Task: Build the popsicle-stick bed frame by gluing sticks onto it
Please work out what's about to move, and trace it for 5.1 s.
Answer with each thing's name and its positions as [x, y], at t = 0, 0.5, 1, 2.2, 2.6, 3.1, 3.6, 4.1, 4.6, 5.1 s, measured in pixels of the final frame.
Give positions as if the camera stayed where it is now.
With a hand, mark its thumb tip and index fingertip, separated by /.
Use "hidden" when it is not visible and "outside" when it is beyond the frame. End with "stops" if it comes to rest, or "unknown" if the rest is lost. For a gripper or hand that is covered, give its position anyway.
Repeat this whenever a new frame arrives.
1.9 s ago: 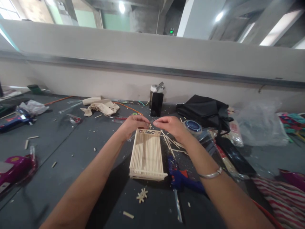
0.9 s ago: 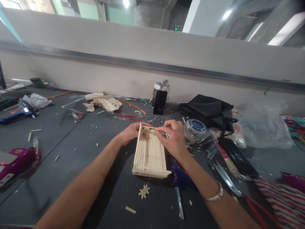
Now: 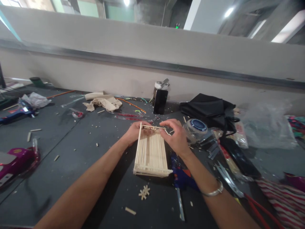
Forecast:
blue hot glue gun: [180, 177] [180, 177] [180, 177] [180, 177] [180, 177] [181, 177] [182, 177] [209, 131] [164, 119] [161, 120]
right hand: [162, 129]/[160, 126] [157, 130]/[155, 129] [156, 129]/[155, 129] [157, 129]/[155, 128] [161, 130]/[160, 124] [188, 181]/[180, 168] [192, 181]/[185, 171] [192, 137]/[195, 136] [157, 129]/[159, 126] [158, 128]/[160, 126]

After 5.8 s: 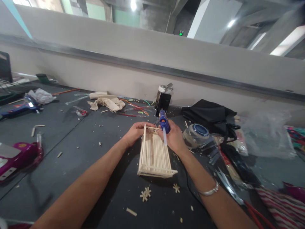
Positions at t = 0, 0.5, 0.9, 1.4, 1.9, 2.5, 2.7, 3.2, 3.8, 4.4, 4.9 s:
blue hot glue gun: [164, 123] [186, 138] [178, 139] [180, 139] [179, 139] [181, 138] [181, 139] [185, 140] [191, 168] [186, 173] [186, 173]
right hand: [159, 129]/[161, 128] [174, 139]/[171, 140] [168, 140]/[166, 143] [170, 140]/[168, 143] [169, 140]/[167, 144] [170, 140]/[169, 145] [170, 140]/[170, 146] [174, 141]/[173, 146] [189, 171]/[193, 170] [184, 140]/[181, 141] [162, 127]/[160, 129]

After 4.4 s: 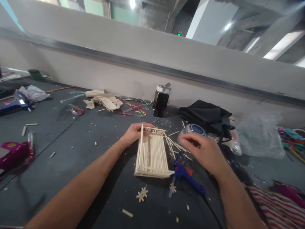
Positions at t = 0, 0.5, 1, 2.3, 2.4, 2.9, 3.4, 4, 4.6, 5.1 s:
right hand: [182, 140]/[179, 141] [159, 127]/[157, 129] [158, 128]/[157, 129] [157, 128]/[157, 129] [157, 128]/[157, 129] [158, 128]/[157, 129] [159, 131]/[157, 128] [159, 132]/[157, 131] [158, 132]/[157, 132] [159, 133]/[157, 126]

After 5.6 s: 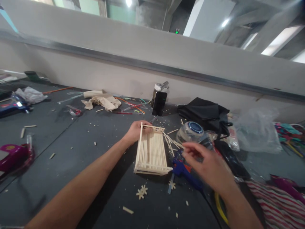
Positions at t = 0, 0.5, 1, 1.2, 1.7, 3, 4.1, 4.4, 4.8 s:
blue hot glue gun: [181, 169] [181, 170] [181, 170] [188, 168] [208, 162] [190, 150] [187, 150] stops
right hand: [184, 153]/[182, 146] [185, 173]/[184, 162] [187, 174]/[185, 166] [192, 174]/[191, 167] [210, 164]/[193, 157] [186, 149]/[179, 147] [181, 153]/[175, 149] stops

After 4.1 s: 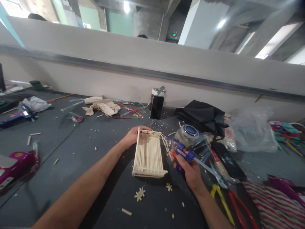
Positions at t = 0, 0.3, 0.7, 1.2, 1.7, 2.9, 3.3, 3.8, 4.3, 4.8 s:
blue hot glue gun: [182, 153] [181, 154] [181, 154] [182, 155] [181, 154] [179, 181] stops
right hand: [177, 156]/[172, 152] [176, 156]/[171, 153] [176, 156]/[171, 153] [177, 157]/[171, 154] [177, 156]/[170, 154] [174, 152]/[173, 146] [156, 136]/[156, 132] [156, 135]/[155, 134] [156, 129]/[153, 129] [150, 130]/[149, 132]

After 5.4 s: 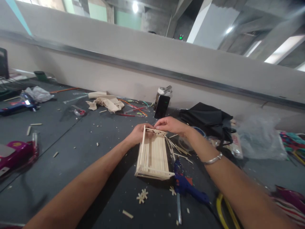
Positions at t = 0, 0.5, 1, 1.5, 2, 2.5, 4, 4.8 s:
blue hot glue gun: [184, 184] [184, 184] [184, 184] [184, 184] [184, 184] [184, 184] [197, 156] [178, 141]
right hand: [155, 129]/[154, 130] [156, 128]/[154, 127] [155, 129]/[156, 127] [157, 127]/[156, 127] [158, 133]/[157, 133] [158, 133]/[157, 132] [192, 156]/[182, 151] [172, 144]/[171, 151]

